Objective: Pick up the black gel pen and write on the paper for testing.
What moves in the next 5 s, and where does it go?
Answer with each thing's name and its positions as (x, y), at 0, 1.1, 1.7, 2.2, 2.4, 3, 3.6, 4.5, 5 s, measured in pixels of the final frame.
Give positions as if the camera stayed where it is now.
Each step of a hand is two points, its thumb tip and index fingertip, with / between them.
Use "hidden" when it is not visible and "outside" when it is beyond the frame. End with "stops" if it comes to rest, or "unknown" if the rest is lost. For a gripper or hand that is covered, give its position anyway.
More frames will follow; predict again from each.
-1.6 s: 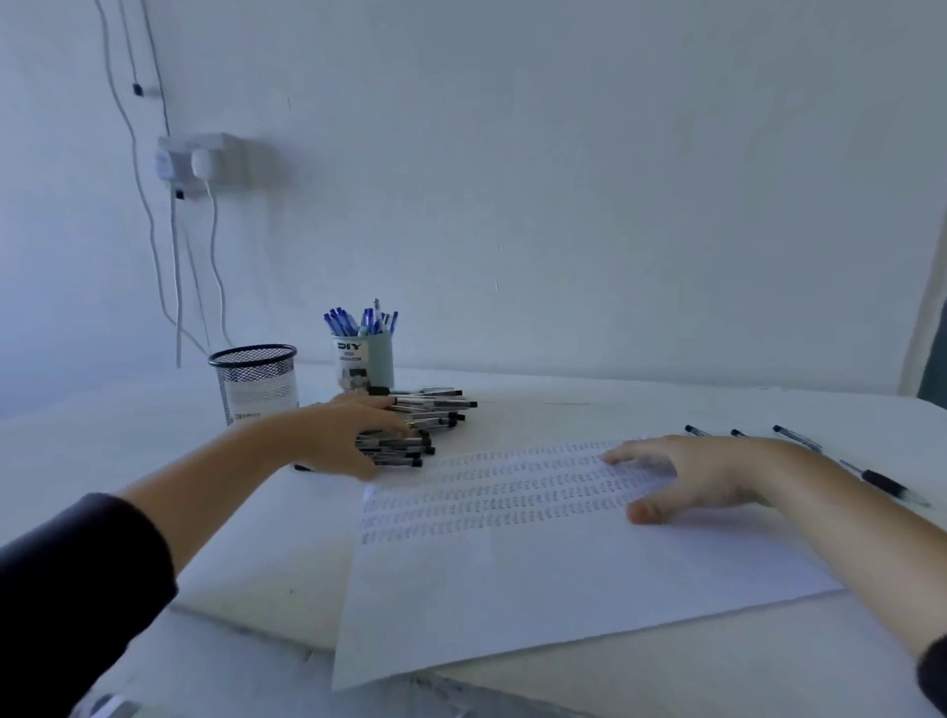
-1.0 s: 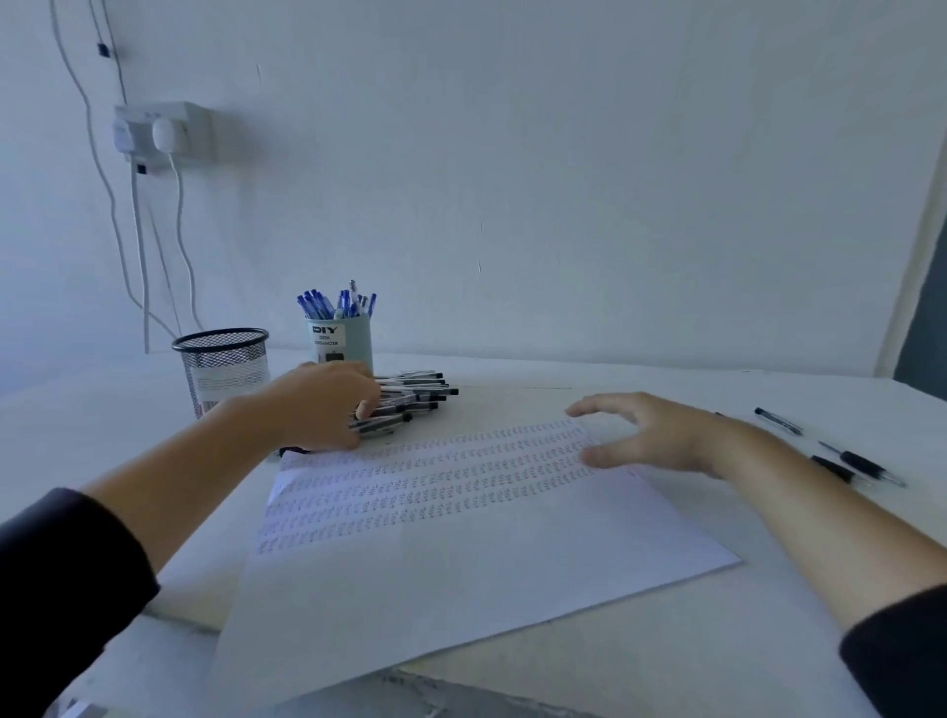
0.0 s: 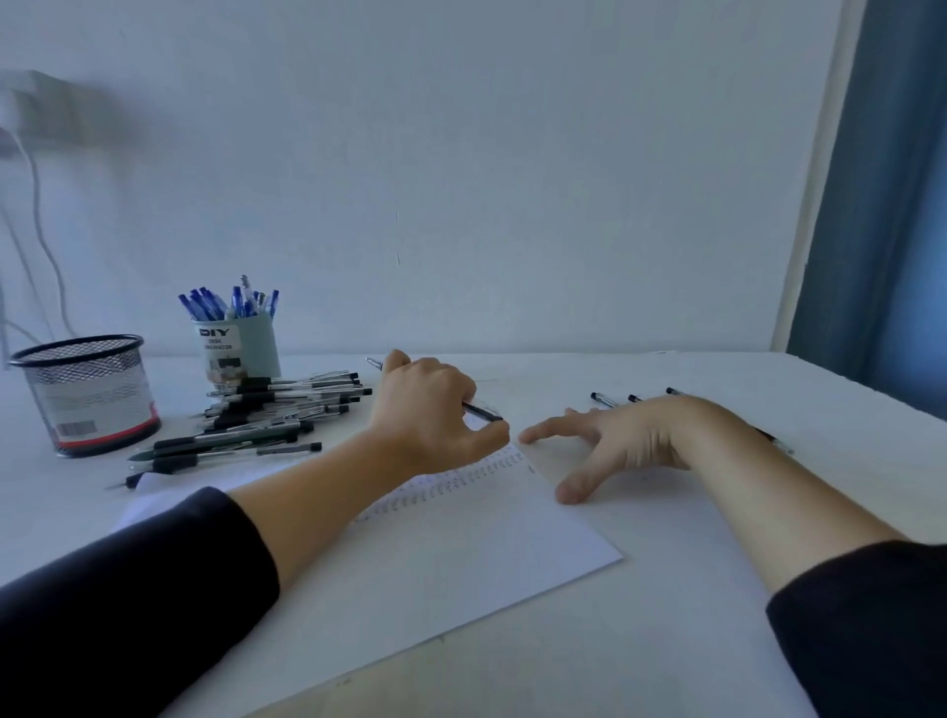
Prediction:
black gel pen: (435, 391) (476, 398) (486, 395) (487, 395) (486, 394) (488, 395) (486, 395) (484, 397) (477, 401)
left hand: (503, 422)/(449, 418) (513, 430)/(514, 435) (518, 431)/(515, 444) (513, 432)/(514, 445) (513, 431)/(516, 445) (518, 431)/(518, 445) (519, 431)/(518, 447) (524, 430)/(520, 448) (518, 428)/(521, 438)

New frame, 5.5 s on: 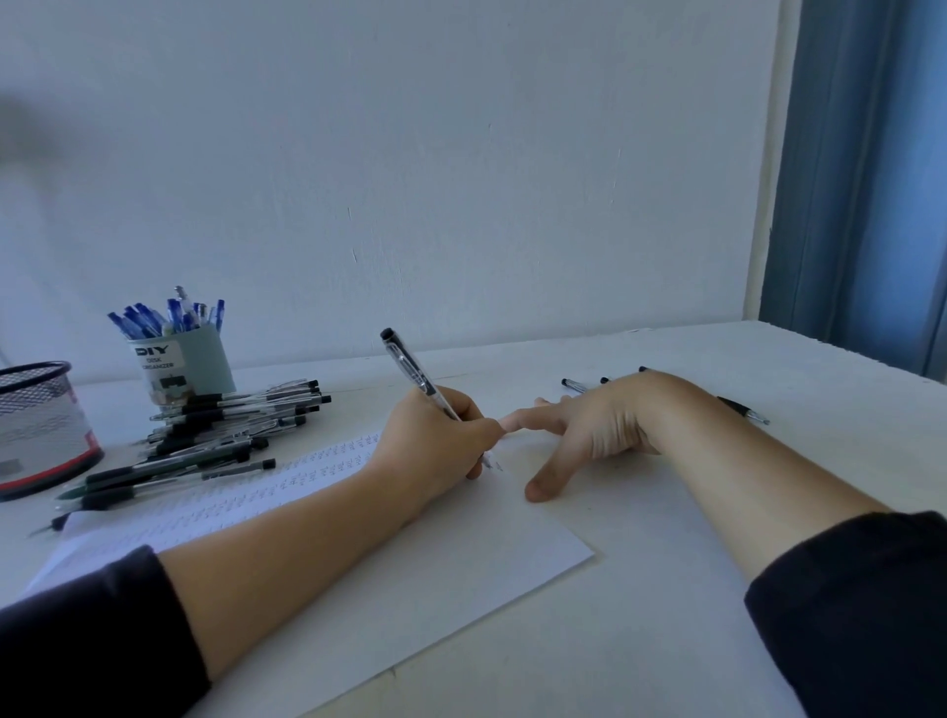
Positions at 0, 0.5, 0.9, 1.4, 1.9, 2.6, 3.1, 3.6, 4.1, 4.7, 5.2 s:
black gel pen: (438, 397) (447, 400) (442, 395) (433, 406) (401, 406) (402, 384) (394, 356) (407, 365) (603, 394) (589, 400) (589, 400)
left hand: (491, 428)/(485, 450) (491, 430)/(484, 451) (490, 427)/(487, 448) (490, 431)/(489, 453) (471, 373)/(475, 415) (457, 361)/(469, 376) (450, 350)/(445, 342) (437, 344)/(441, 362) (375, 344)/(387, 355) (233, 444)/(238, 430) (268, 404)/(267, 409)
right hand: (524, 503)/(480, 436) (519, 506)/(477, 432) (523, 499)/(478, 431) (524, 503)/(479, 437) (522, 504)/(480, 447) (533, 388)/(523, 389) (533, 382)/(524, 382) (456, 383)/(455, 393) (652, 386)/(641, 385) (469, 449)/(445, 439) (477, 461)/(441, 438)

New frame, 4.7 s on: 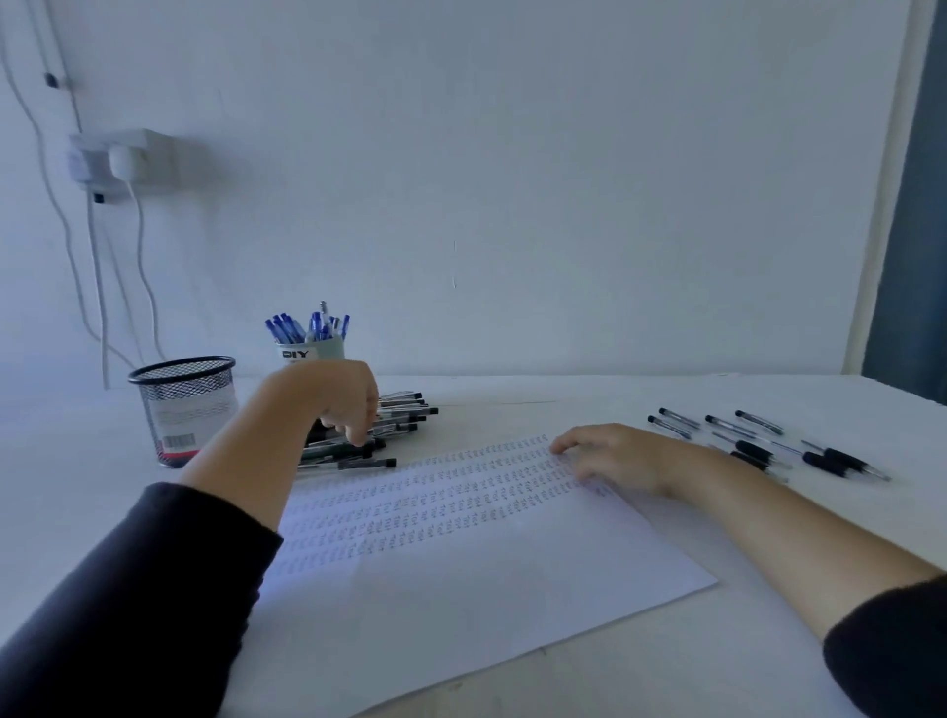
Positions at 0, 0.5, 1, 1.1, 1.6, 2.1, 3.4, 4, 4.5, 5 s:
black gel pen: hidden (364, 404) (430, 366) (431, 376) (453, 389) (534, 371) (551, 418) stops
left hand: (360, 441)/(363, 430) (385, 409)/(385, 414) (496, 361)/(451, 374) (513, 372)/(446, 390) (533, 394)/(478, 402) (592, 350)/(571, 384) (581, 450)/(585, 464) (581, 449)/(583, 462) (580, 450)/(583, 465) (584, 453)/(587, 469)
right hand: (570, 471)/(546, 459) (577, 483)/(543, 457) (580, 484)/(542, 452) (580, 483)/(544, 451) (579, 483)/(548, 453) (593, 482)/(552, 453) (603, 493)/(567, 471) stops

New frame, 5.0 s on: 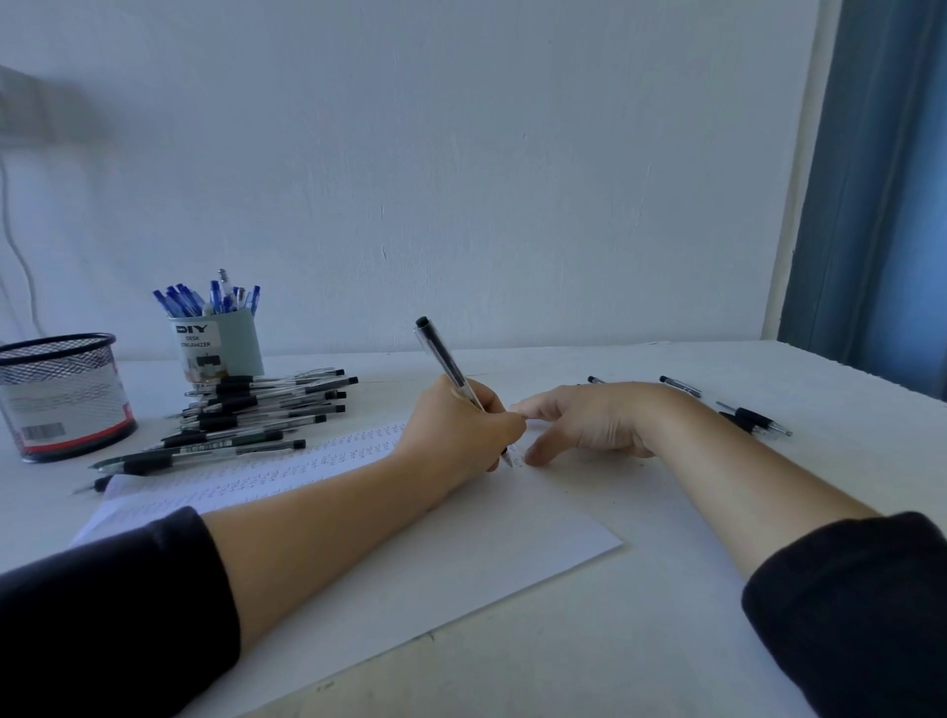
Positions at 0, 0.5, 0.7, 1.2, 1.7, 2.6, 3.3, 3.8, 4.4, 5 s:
black gel pen: (465, 389) (467, 390) (466, 388) (434, 375) (399, 360) (419, 366) (632, 386) (635, 398) stops
black gel pen: hidden hidden hidden hidden hidden hidden hidden (283, 383) (313, 358) (345, 358)
left hand: (504, 423)/(505, 439) (507, 426)/(507, 443) (505, 426)/(505, 441) (486, 401)/(487, 416) (403, 324)/(422, 335) (419, 337)/(435, 353) (405, 346)/(417, 342) (301, 391)/(313, 394) (337, 337)/(351, 340) (418, 368)/(378, 386)
right hand: (525, 463)/(486, 439) (525, 464)/(485, 442) (525, 464)/(486, 442) (525, 463)/(489, 436) (511, 484)/(485, 432) (498, 458)/(488, 427) (660, 391)/(654, 388) (486, 409)/(488, 383) (490, 439)/(473, 416) (491, 437)/(474, 414)

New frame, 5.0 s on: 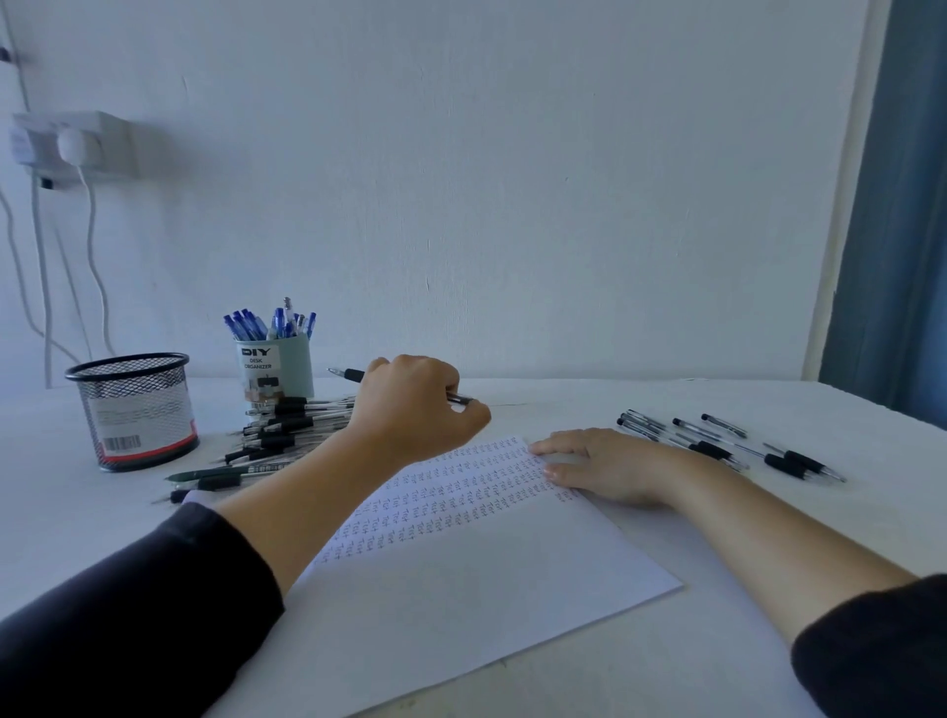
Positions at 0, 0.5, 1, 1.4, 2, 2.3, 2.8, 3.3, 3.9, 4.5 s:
black gel pen: (405, 386) (472, 376) (506, 415) (511, 420) (515, 422) (514, 423) (515, 421) (519, 424) (518, 424) (467, 404)
left hand: (474, 399)/(434, 414) (498, 331)/(485, 390) (546, 448)/(550, 453) (541, 457)/(546, 471) (546, 460)/(550, 475) (545, 457)/(551, 474) (545, 460)/(549, 476) (549, 463)/(553, 483) (549, 461)/(553, 481) (470, 364)/(481, 378)
right hand: (538, 469)/(519, 445) (559, 485)/(526, 454) (560, 491)/(529, 463) (558, 494)/(528, 461) (557, 494)/(531, 468) (559, 495)/(528, 465) (557, 498)/(521, 470) (560, 495)/(526, 470) (559, 498)/(524, 470) (568, 493)/(528, 457)

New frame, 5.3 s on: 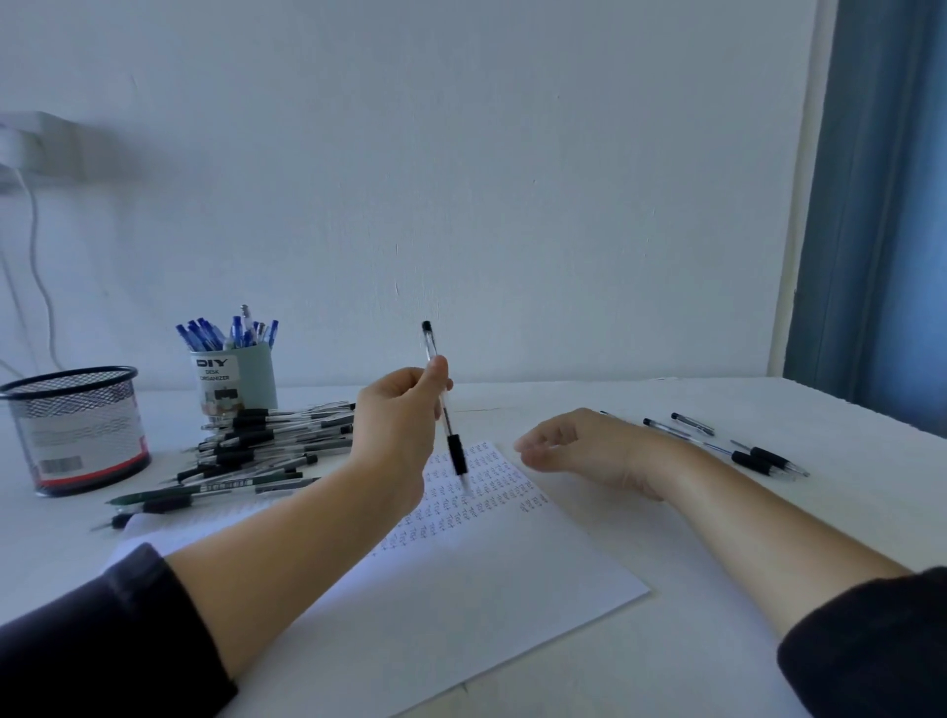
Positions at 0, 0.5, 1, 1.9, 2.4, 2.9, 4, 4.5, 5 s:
black gel pen: (445, 407) (569, 401) (632, 430) (635, 435) (635, 435) (635, 435) hidden hidden hidden
black gel pen: hidden hidden hidden (305, 414) (374, 397) (394, 413) (464, 430) stops
left hand: (442, 358)/(454, 390) (448, 394)/(461, 396) (431, 394)/(454, 393) (328, 394)/(333, 396) (459, 412)/(402, 405) (441, 417)/(420, 389) (506, 468)/(510, 484) stops
right hand: (514, 455)/(507, 452) (586, 408)/(577, 416) (639, 432)/(643, 429) (500, 500)/(476, 465) (500, 498)/(478, 462) (510, 502)/(481, 465) (525, 503)/(491, 471) stops

